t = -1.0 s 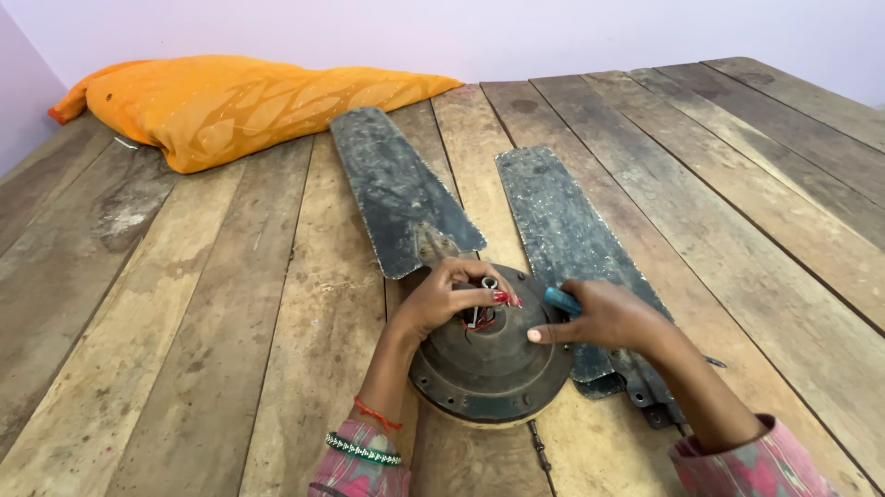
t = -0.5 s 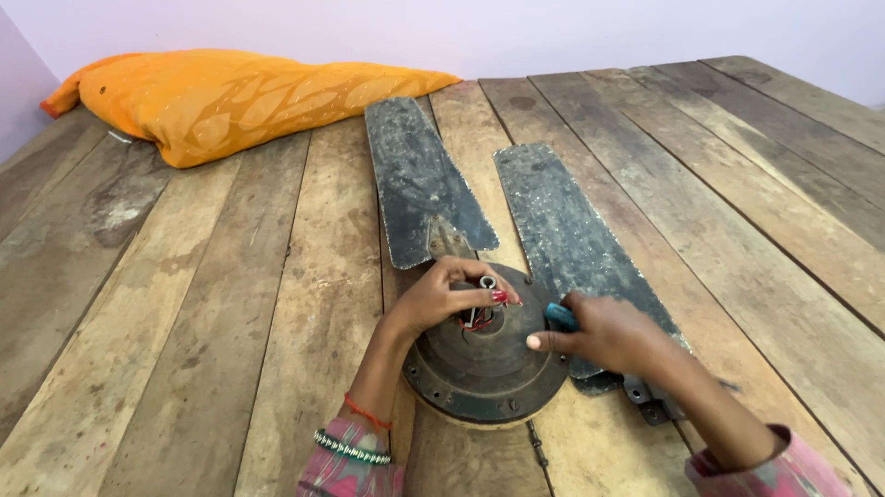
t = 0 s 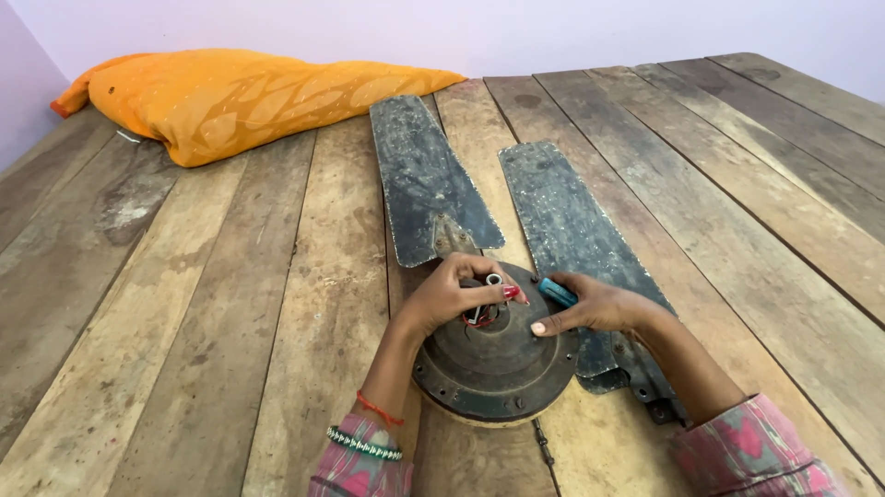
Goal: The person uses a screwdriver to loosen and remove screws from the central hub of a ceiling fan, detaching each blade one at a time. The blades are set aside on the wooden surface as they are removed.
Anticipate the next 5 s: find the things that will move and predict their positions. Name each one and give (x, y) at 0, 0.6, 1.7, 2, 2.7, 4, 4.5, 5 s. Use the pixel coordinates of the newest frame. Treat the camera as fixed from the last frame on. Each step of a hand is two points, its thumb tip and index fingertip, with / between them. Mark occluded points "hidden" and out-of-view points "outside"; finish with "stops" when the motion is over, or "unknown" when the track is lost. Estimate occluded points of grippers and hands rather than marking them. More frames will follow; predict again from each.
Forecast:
blue-handled screwdriver: (559, 293) (558, 308) (557, 358) (537, 375) (549, 367) (575, 236) (570, 242) (569, 242)
left hand: (508, 295)/(513, 296) (507, 282)/(494, 277) (472, 286)/(458, 275) (465, 288)/(451, 271) (472, 288)/(443, 266) (470, 255)/(471, 260) (472, 255)/(473, 261) (485, 236)/(488, 245)
right hand: (539, 332)/(544, 283) (524, 350)/(554, 305) (530, 401)/(553, 361) (514, 417)/(535, 378) (520, 394)/(536, 368) (564, 220)/(577, 199) (554, 224)/(575, 207) (552, 225)/(582, 206)

